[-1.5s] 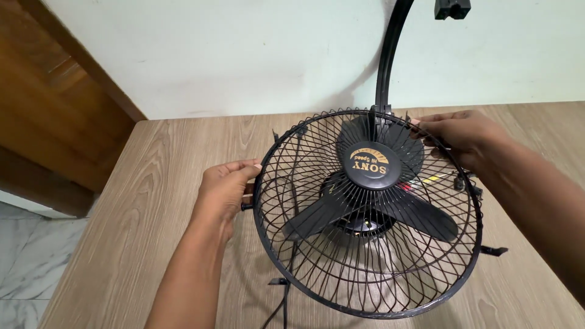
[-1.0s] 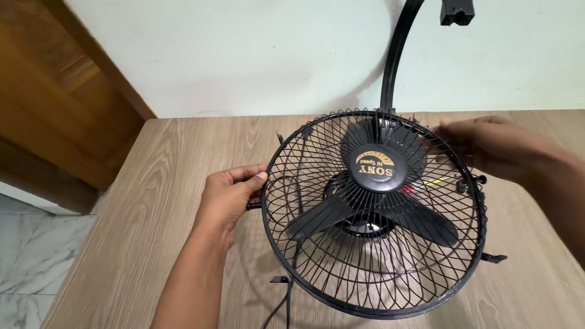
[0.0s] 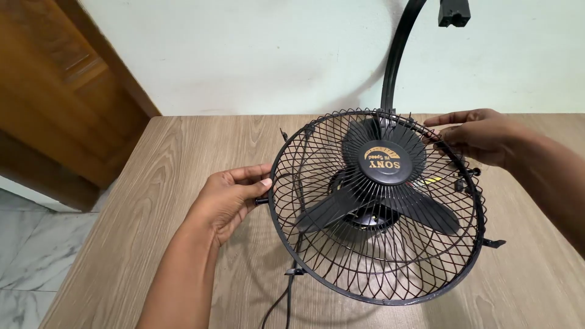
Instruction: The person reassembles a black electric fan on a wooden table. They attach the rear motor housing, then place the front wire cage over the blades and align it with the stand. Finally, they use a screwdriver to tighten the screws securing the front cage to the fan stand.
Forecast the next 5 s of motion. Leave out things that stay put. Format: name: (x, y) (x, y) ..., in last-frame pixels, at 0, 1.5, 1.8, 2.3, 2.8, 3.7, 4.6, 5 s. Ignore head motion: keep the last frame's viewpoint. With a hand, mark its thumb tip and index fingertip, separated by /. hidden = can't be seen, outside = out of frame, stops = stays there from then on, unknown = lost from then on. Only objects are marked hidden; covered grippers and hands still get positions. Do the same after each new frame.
black fan head with wire cage: (377, 203) (372, 205) (372, 207) (372, 206) (369, 210) (372, 214) (375, 210) (375, 206)
left hand: (267, 185)/(270, 171) (271, 162)/(279, 163) (272, 163)/(279, 164) (273, 159)/(277, 169) (395, 109)/(384, 117) (386, 120)/(373, 123) (387, 117)/(369, 118) (377, 116)/(364, 121)
right hand: (438, 136)/(426, 130) (430, 133)/(420, 126) (430, 132)/(421, 132) (432, 133)/(426, 132) (425, 132)/(423, 130) (426, 133)/(414, 130) (419, 130)/(414, 129) (418, 111)/(411, 123)

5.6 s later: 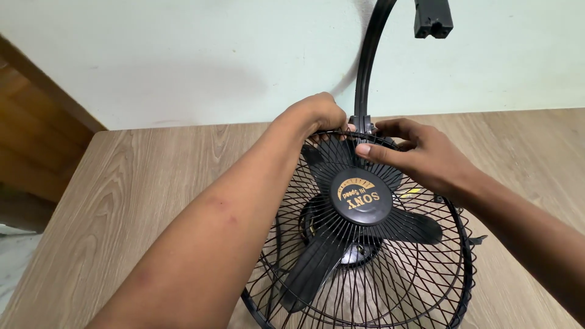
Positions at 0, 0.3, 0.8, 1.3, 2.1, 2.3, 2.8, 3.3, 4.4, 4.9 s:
black fan head with wire cage: (356, 227) (358, 229) (357, 231) (353, 228) (350, 230) (345, 230) (356, 247) (351, 243) (344, 235) (345, 234)
left hand: (348, 128)/(338, 134) (344, 129)/(334, 131) (345, 131)/(334, 134) (318, 133)/(304, 134) (249, 146)/(268, 165) (286, 147)/(257, 168) (295, 172)/(284, 173) (280, 177)/(272, 181) (262, 178)/(259, 189) (335, 143)/(299, 118)
right hand: (361, 152)/(382, 132) (368, 143)/(384, 136) (367, 140)/(384, 137) (437, 129)/(424, 152) (429, 155)/(407, 165) (421, 151)/(400, 164) (409, 101)/(376, 124) (399, 138)/(394, 137) (424, 177)/(409, 197) (412, 182)/(398, 187)

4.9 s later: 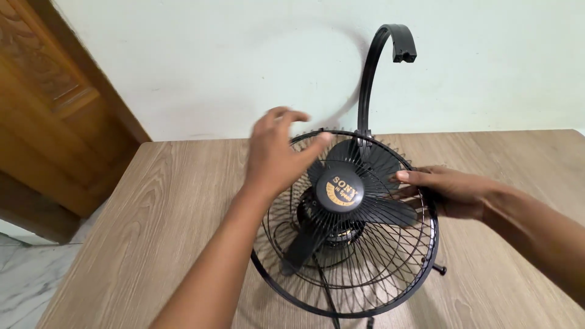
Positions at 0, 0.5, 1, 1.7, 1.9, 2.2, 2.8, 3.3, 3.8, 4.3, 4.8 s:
black fan head with wire cage: (341, 218) (339, 225) (331, 224) (328, 225) (326, 226) (325, 228) (323, 223) (323, 228) (323, 227) (336, 230) (336, 232)
left hand: (331, 139)/(304, 122) (355, 159)/(313, 132) (326, 153)/(280, 142) (322, 153)/(279, 145) (318, 155)/(279, 147) (314, 157)/(273, 148) (295, 151)/(255, 162) (273, 162)/(228, 179) (247, 160)/(245, 150) (326, 145)/(280, 125) (353, 160)/(334, 139)
right hand: (396, 174)/(388, 184) (378, 153)/(388, 155) (363, 148)/(379, 141) (359, 144)/(373, 144) (359, 144)/(371, 148) (355, 145)/(370, 153) (368, 150)/(396, 147) (390, 186)/(391, 196) (388, 188)/(376, 202) (371, 159)/(372, 169) (344, 147)/(358, 129)

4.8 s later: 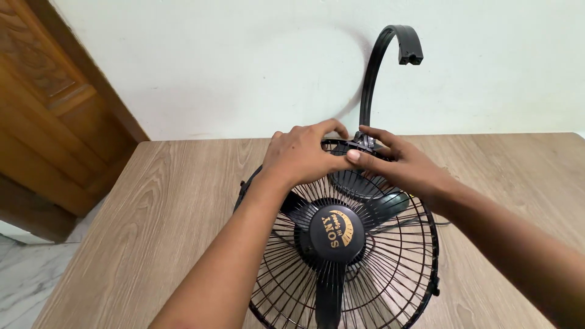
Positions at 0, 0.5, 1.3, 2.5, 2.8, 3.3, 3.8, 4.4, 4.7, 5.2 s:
black fan head with wire cage: (338, 240) (333, 239) (334, 241) (319, 229) (321, 228) (318, 225) (317, 224) (333, 237) (332, 250) (328, 247)
left hand: (360, 167)/(340, 144) (354, 154)/(331, 150) (353, 157)/(329, 150) (269, 149)/(252, 165) (269, 150)/(252, 166) (253, 154)/(233, 184) (260, 166)/(243, 194) (258, 212)/(254, 222) (310, 193)/(273, 171) (303, 183)/(284, 197)
right hand: (351, 154)/(365, 134) (358, 134)/(353, 140) (349, 146)/(358, 148) (372, 197)/(399, 176) (376, 190)/(402, 172) (406, 216)/(369, 234) (396, 218)/(371, 231) (402, 214)/(388, 223) (391, 224)/(385, 211) (414, 192)/(396, 200)

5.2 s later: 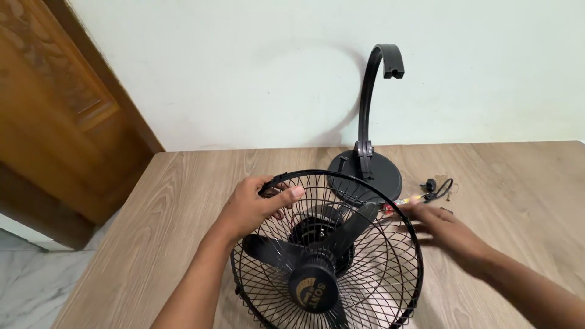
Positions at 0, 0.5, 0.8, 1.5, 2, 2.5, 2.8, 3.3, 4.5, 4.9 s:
black fan head with wire cage: (326, 254) (327, 251) (328, 252) (329, 256) (330, 263) (340, 254) (359, 212) (381, 185) (378, 178) (374, 171)
black power cord: (441, 192) (424, 219) (442, 179) (290, 149) (303, 249) stops
left hand: (302, 193)/(285, 207) (287, 190)/(281, 201) (286, 191)/(282, 203) (282, 224)/(281, 198) (277, 225)/(279, 208) (298, 211)/(294, 199) (329, 186)/(315, 162) (346, 188)/(326, 135) (336, 149)/(335, 124) (358, 99)/(350, 124)
right hand: (413, 201)/(397, 209) (428, 223)/(423, 216) (430, 190)/(424, 187) (335, 145)/(326, 117) (382, 179)/(372, 198) (415, 189)/(383, 202) (467, 136)/(418, 169) (496, 107)/(442, 134) (484, 112)/(445, 138) (483, 101)/(441, 130)

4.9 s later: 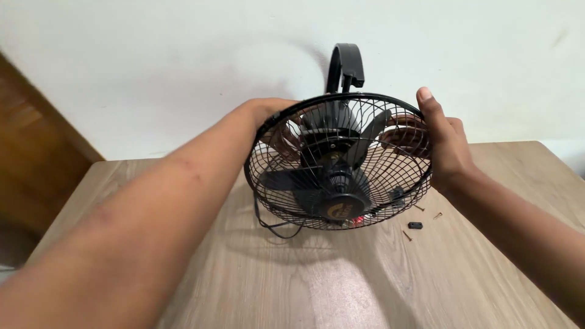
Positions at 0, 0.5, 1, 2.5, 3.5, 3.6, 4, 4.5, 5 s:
black fan head with wire cage: (338, 161) (340, 167) (341, 160) (346, 142) (346, 141) (344, 141) (344, 142) (344, 145) (354, 145)
black power cord: (271, 228) (271, 228) (271, 228) (271, 228) (271, 228) (259, 215) (244, 209) (254, 240) (253, 228)
left hand: (322, 92)/(315, 120) (326, 116)/(321, 138) (307, 108)/(307, 127) (290, 69)/(303, 108) (294, 213)/(291, 214) (306, 229)/(290, 211) (258, 242)/(275, 239) (282, 247)/(247, 173) (325, 145)/(297, 106)
right hand: (427, 92)/(395, 122) (425, 94)/(396, 128) (428, 88)/(397, 124) (431, 75)/(394, 110) (431, 74)/(400, 103) (430, 75)/(396, 107) (433, 76)/(395, 110) (430, 72)/(393, 103) (437, 77)/(402, 106)

